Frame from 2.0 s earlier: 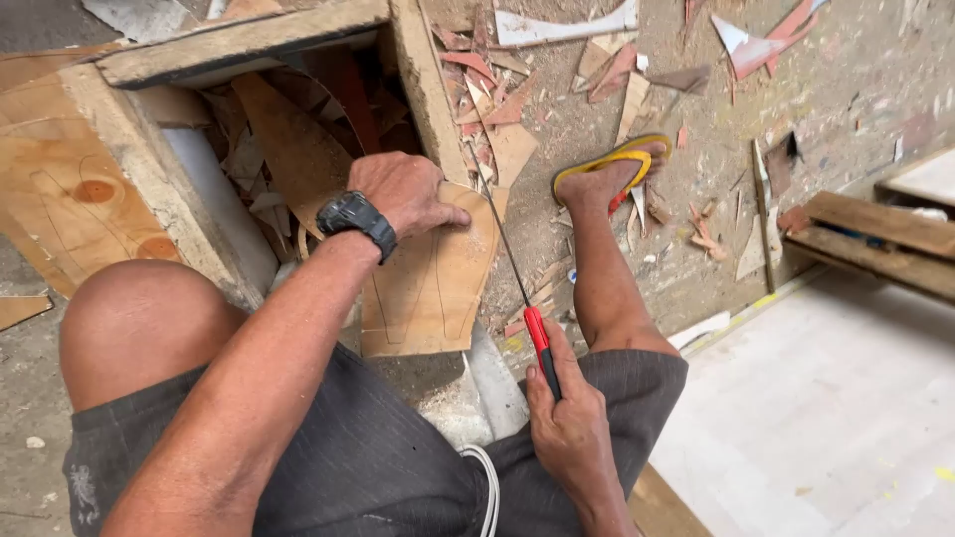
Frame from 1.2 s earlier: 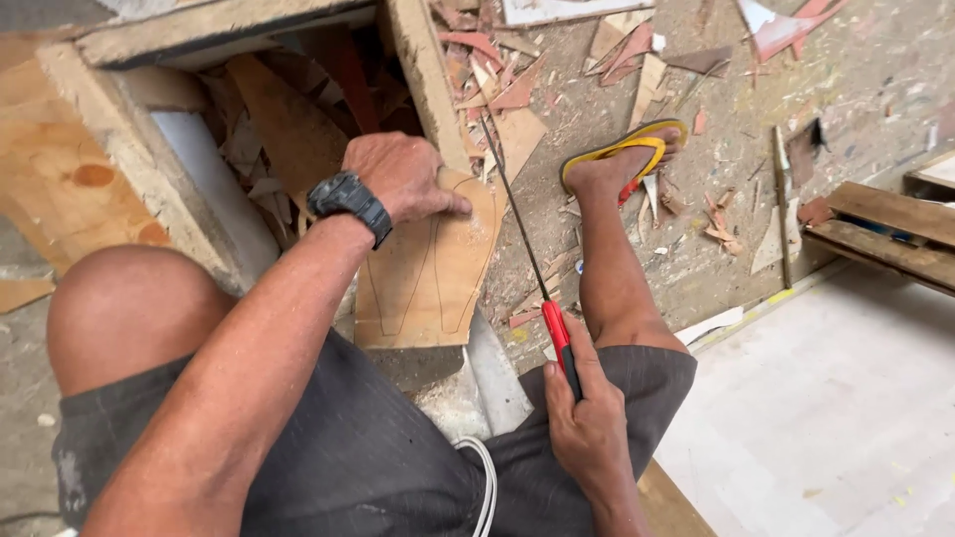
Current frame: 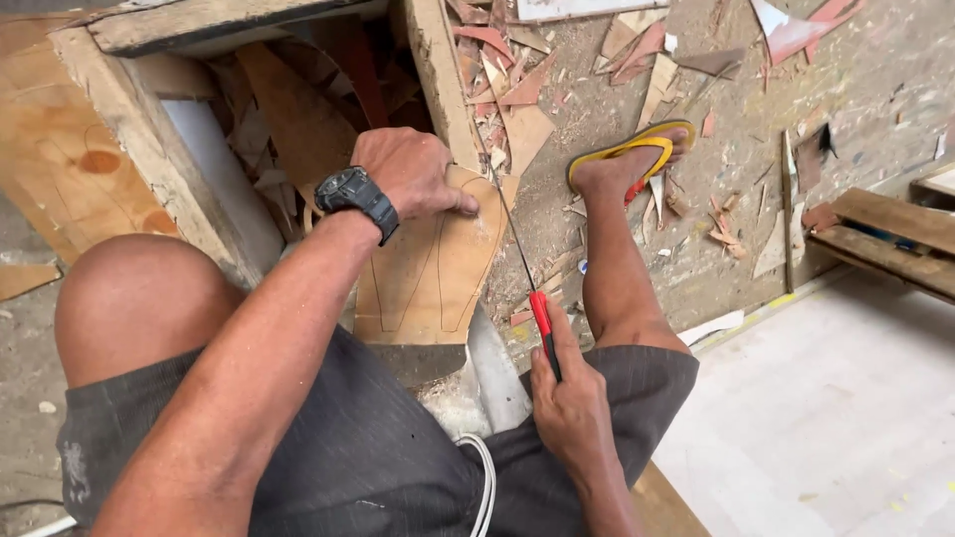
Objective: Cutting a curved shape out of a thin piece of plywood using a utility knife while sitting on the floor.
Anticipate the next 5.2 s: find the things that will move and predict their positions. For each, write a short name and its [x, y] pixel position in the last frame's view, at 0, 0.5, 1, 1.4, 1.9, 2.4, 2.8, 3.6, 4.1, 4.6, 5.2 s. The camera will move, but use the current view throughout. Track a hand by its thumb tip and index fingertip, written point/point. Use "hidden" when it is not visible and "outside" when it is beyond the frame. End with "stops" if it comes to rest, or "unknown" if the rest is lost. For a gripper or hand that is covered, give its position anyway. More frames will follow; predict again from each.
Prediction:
hand saw with red and black handle: [537, 301] [500, 222] [496, 210] [531, 295] [506, 228] [501, 221] [526, 298] [529, 311] [504, 231] [500, 223] [501, 236]
plywood piece with drawn curved outlines: [425, 258] [425, 261] [417, 248] [420, 247] [423, 253] [416, 251] [421, 254] [418, 247] [419, 249] [413, 246] [412, 243]
left hand: [472, 213]/[422, 188] [452, 146]/[413, 123] [461, 129]/[454, 78] [445, 144]/[461, 75] [457, 143]/[467, 90] [460, 136]/[465, 93] [455, 146]/[461, 94] [449, 142]/[465, 91] [454, 138]/[468, 100] [458, 130]/[469, 101] [448, 128]/[466, 98]
right hand: [538, 359]/[550, 302] [507, 264]/[511, 213] [497, 258]/[504, 201] [536, 360]/[549, 304] [512, 290]/[518, 223] [505, 276]/[514, 213] [529, 365]/[544, 299] [533, 380]/[546, 320] [508, 294]/[519, 228] [504, 282]/[514, 219] [505, 296]/[512, 231]

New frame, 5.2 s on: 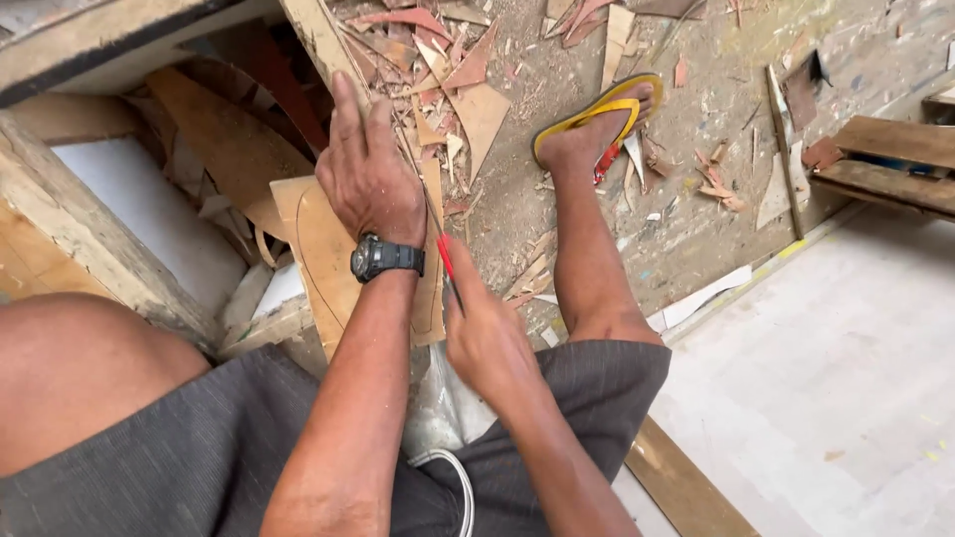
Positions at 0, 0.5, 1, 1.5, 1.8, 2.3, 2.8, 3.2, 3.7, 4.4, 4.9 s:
hand saw with red and black handle: [442, 245] [479, 333] [440, 239] [435, 227] [465, 311] [439, 231] [443, 235] [452, 268] [465, 306] [444, 243] [480, 332]
left hand: [377, 134]/[388, 98] [383, 135]/[394, 108] [386, 136]/[394, 105] [385, 130]/[390, 104] [383, 135]/[392, 107] [389, 128]/[394, 112] [392, 132]/[400, 104] [403, 124]/[402, 105] [392, 133]/[398, 115] [386, 121]/[394, 101] [387, 124]/[398, 104]
right hand: [456, 307]/[452, 237] [490, 406]/[496, 337] [456, 310]/[456, 240] [448, 286]/[449, 215] [475, 382]/[483, 312] [443, 298]/[451, 224] [449, 295]/[457, 233] [457, 331]/[459, 264] [470, 366]/[469, 302] [457, 297]/[449, 231] [486, 402]/[492, 334]

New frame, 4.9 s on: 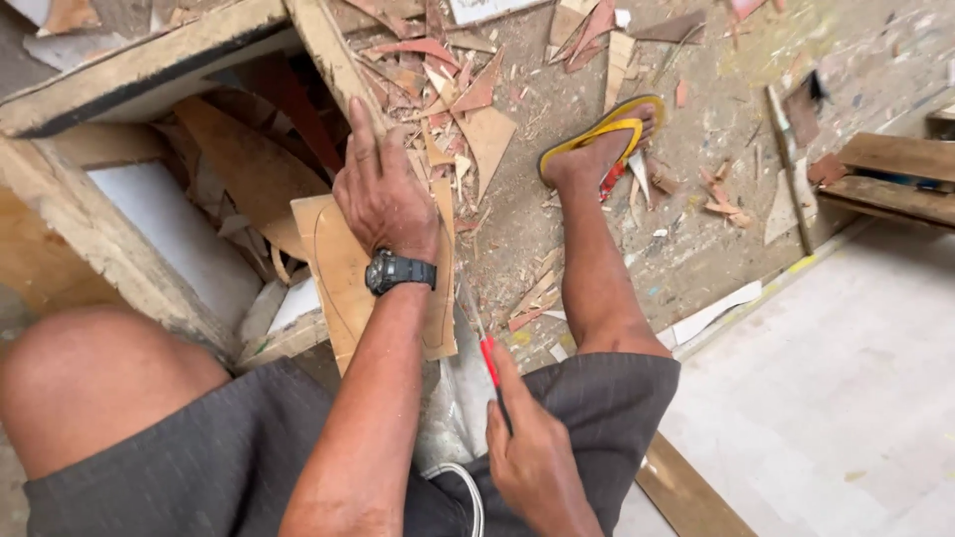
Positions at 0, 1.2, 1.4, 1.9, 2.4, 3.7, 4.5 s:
hand saw with red and black handle: [486, 348] [443, 237] [440, 233] [440, 227] [448, 254] [461, 310] [442, 240]
left hand: [395, 151]/[405, 132] [405, 174]/[397, 142] [404, 176]/[395, 144] [409, 173]/[393, 132] stops
right hand: [493, 417]/[498, 349] [450, 279]/[455, 223] [443, 277]/[446, 217] [440, 268]/[447, 207] [455, 308]/[460, 251] [473, 375]/[476, 303] [448, 289]/[455, 229]

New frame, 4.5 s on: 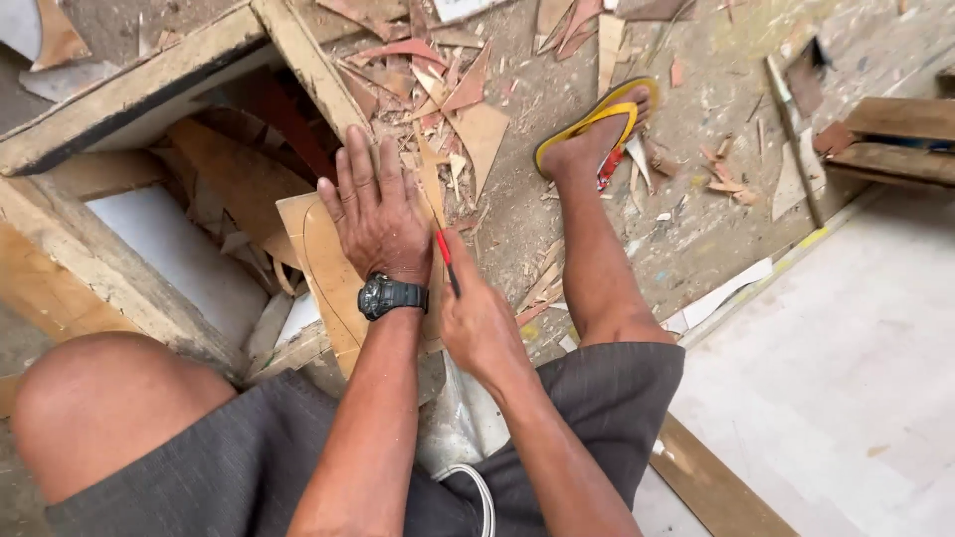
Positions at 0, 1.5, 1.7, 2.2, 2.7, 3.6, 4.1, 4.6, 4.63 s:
hand saw with red and black handle: [440, 240] [452, 319] [455, 325] [460, 261] [460, 256] [471, 284] [468, 268] stops
plywood piece with drawn curved outlines: [366, 273] [372, 269] [375, 272] [389, 264] [405, 247] stops
left hand: [411, 170]/[388, 136] [410, 168]/[392, 132] [412, 169]/[393, 133] [431, 172]/[406, 131] [440, 276]/[442, 200] [421, 252]/[445, 194] [431, 249]/[446, 191] stops
right hand: [449, 289]/[453, 229] [452, 388]/[462, 313] [458, 387]/[464, 319] [463, 309]/[471, 248] [456, 298]/[462, 236] [473, 335]/[479, 272] [473, 311]/[471, 252] [474, 304]/[480, 249] [473, 303]/[478, 247]

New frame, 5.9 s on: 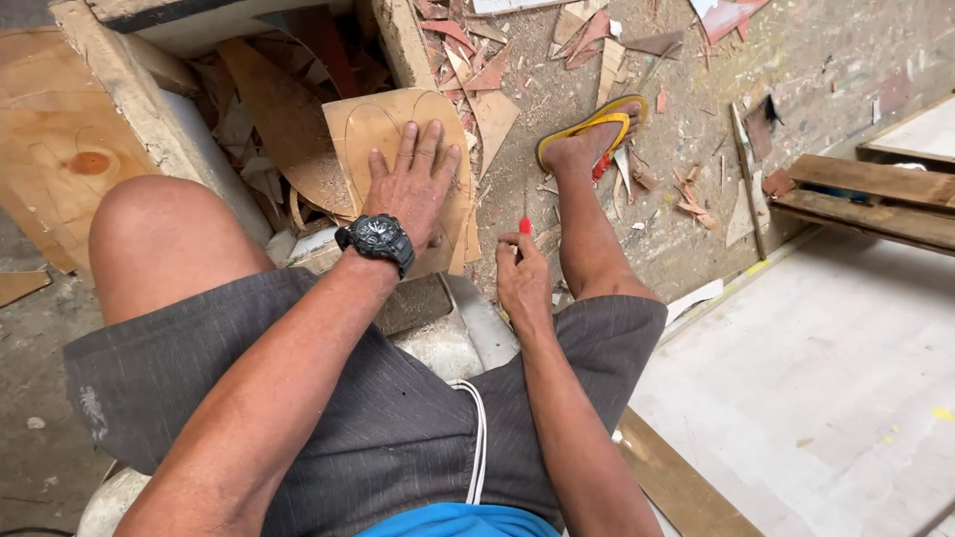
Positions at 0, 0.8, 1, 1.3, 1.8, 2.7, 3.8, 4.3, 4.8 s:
hand saw with red and black handle: [525, 225] [557, 218] [519, 236] [494, 235] [483, 223] [483, 218] [485, 192] [498, 219] [490, 196]
plywood piece with drawn curved outlines: [406, 185] [410, 185] [409, 188] [411, 187] [403, 184] [410, 192] [409, 166] stops
left hand: [424, 241]/[449, 151] [426, 232]/[449, 154] [427, 231]/[449, 157] [427, 229]/[452, 163] [420, 218]/[452, 172] [416, 226]/[460, 187] [432, 224]/[465, 180] stops
right hand: [502, 249]/[498, 241] [536, 242]/[578, 202] [517, 281]/[531, 234] [490, 279]/[506, 234] [480, 259]/[495, 217] [478, 254]/[493, 208] [483, 229]/[490, 178] [494, 257]/[505, 205] [487, 236]/[496, 187]

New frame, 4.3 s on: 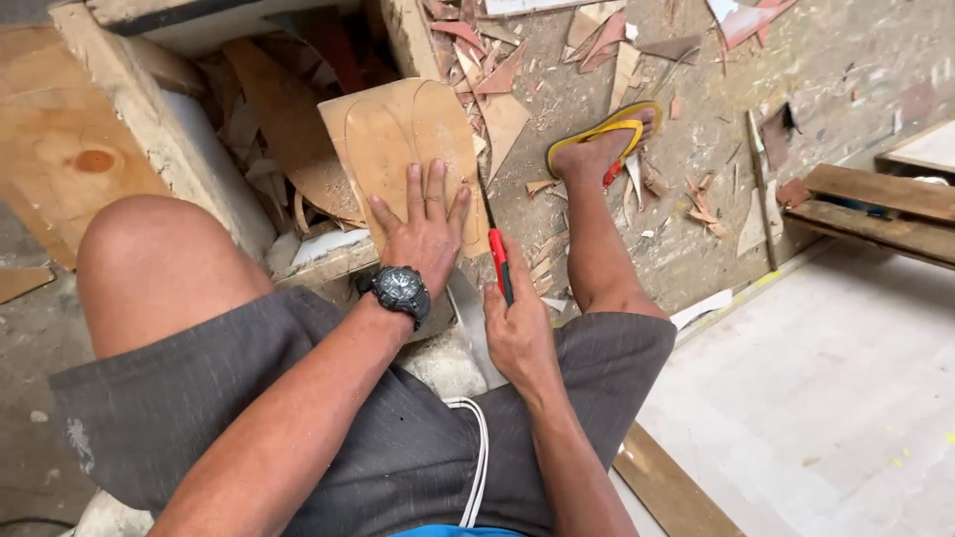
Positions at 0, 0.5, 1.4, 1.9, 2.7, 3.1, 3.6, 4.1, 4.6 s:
hand saw with red and black handle: [495, 240] [488, 214] [486, 236] [484, 213] [492, 257] [481, 212] [491, 251] [485, 205] [479, 214]
plywood piece with drawn curved outlines: [406, 175] [408, 172] [404, 175] [397, 171] [400, 164] [398, 169] [403, 161] stops
left hand: [429, 232]/[462, 190] [426, 234]/[463, 187] [426, 234]/[464, 188] [419, 229]/[456, 179] [429, 225]/[458, 180] [430, 226]/[459, 184] [429, 227]/[461, 177] [434, 213]/[461, 166] [434, 211]/[464, 169]
right hand: [490, 281]/[503, 225] [484, 257]/[495, 205] [482, 272]/[491, 220] [485, 254]/[491, 199] [489, 306]/[501, 249] [477, 253]/[487, 199] [491, 286]/[498, 232] [485, 248]/[493, 194] [475, 250]/[486, 199]

